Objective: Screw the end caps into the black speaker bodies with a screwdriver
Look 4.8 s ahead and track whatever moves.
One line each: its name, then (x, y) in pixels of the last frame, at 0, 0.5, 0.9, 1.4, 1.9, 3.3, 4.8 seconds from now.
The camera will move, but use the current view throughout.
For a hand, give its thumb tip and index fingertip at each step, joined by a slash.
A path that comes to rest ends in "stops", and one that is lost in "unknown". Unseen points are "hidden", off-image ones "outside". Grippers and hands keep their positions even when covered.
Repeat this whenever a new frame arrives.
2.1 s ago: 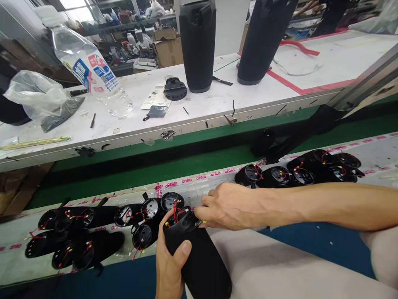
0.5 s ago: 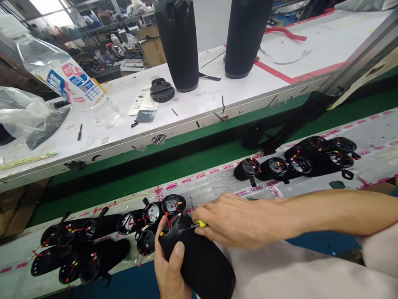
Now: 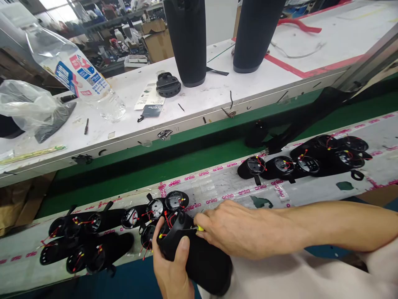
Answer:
black speaker body with wires: (196, 254) (196, 250) (198, 247) (179, 251) (202, 261) (197, 258) (197, 252)
yellow and black hand tool: (203, 228) (201, 231) (199, 229) (219, 233) (205, 228) (202, 233) (203, 235)
left hand: (182, 230)/(161, 220) (186, 227)/(161, 222) (187, 224)/(163, 221) (165, 227)/(150, 225) (182, 235)/(168, 214) (181, 230)/(161, 223) (188, 226)/(158, 223)
right hand: (200, 236)/(207, 232) (216, 232)/(211, 237) (214, 234)/(213, 239) (223, 240)/(227, 243) (202, 226)/(206, 219) (205, 238)/(209, 241) (224, 235)/(219, 242)

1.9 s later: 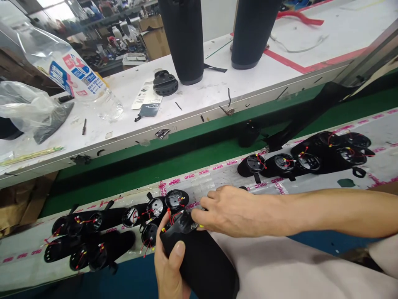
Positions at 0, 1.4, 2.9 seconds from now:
black speaker body with wires: (200, 259) (196, 256) (196, 250)
left hand: (180, 234)/(167, 213) (179, 229)/(160, 222) (186, 225)/(157, 221)
right hand: (200, 225)/(204, 218) (203, 236)/(207, 239) (222, 233)/(217, 240)

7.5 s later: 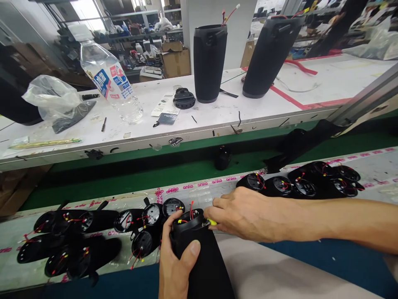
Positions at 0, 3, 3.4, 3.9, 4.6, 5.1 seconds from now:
right hand: (212, 224)/(220, 222) (207, 223)/(206, 217) (213, 220)/(217, 218) (217, 220)/(218, 218) (210, 226)/(219, 223) (213, 224)/(220, 223)

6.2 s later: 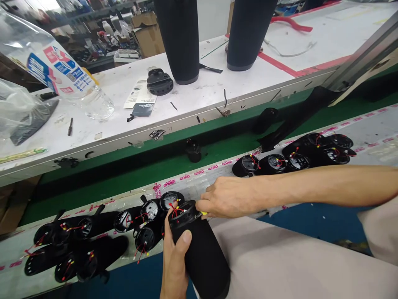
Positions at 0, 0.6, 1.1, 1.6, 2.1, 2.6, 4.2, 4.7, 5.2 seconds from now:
black speaker body with wires: (200, 251) (198, 254) (200, 257) (196, 254) (187, 246) (192, 219) hidden hidden hidden
black speaker body with wires: (193, 150) (193, 150) (193, 150) (193, 150) (193, 150) (181, 151) hidden (204, 252) (205, 248)
yellow and black hand tool: (205, 213) (202, 221) (204, 224) (208, 191) (217, 183) hidden (211, 216) (209, 217) (210, 207)
left hand: (187, 223)/(175, 205) (185, 224)/(168, 211) (189, 228)/(170, 214) (180, 226)/(167, 212) (190, 238)/(168, 226) (194, 219)/(184, 209) unknown
right hand: (204, 218)/(208, 211) (199, 227)/(206, 218) (202, 222)/(209, 217) (197, 207)/(197, 203) (208, 187)/(211, 187) (181, 162)/(179, 155) (206, 221)/(213, 212) (221, 211)/(219, 215) (207, 214)/(203, 210)

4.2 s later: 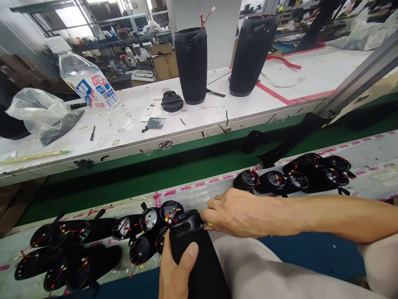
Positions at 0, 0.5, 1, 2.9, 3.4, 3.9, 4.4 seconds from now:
yellow and black hand tool: (210, 224) (209, 226) (210, 215) (210, 200) (207, 220) (207, 221) (211, 196)
right hand: (206, 228)/(213, 221) (220, 220)/(218, 224) (207, 221)/(203, 217) (205, 205)/(204, 200) (204, 226)/(210, 216) (204, 226)/(213, 218) (200, 205)/(204, 202)

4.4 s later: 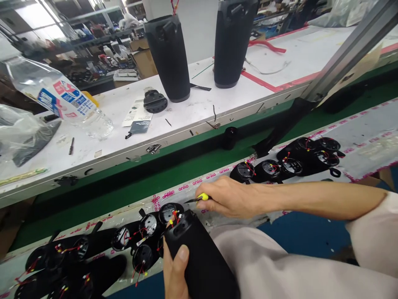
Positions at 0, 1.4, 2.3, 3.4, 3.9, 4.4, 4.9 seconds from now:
black speaker body with wires: (200, 259) (203, 261) hidden (195, 256) (192, 256) (194, 256) (195, 260)
yellow and black hand tool: (206, 197) (206, 220) (205, 198) (201, 227) (200, 228) (203, 219) (222, 233)
right hand: (194, 209)/(199, 204) (205, 222)/(212, 214) (197, 206)/(203, 207) (205, 233)/(208, 230) (201, 235)/(208, 232) (195, 259)/(189, 219) (202, 240)/(201, 227)

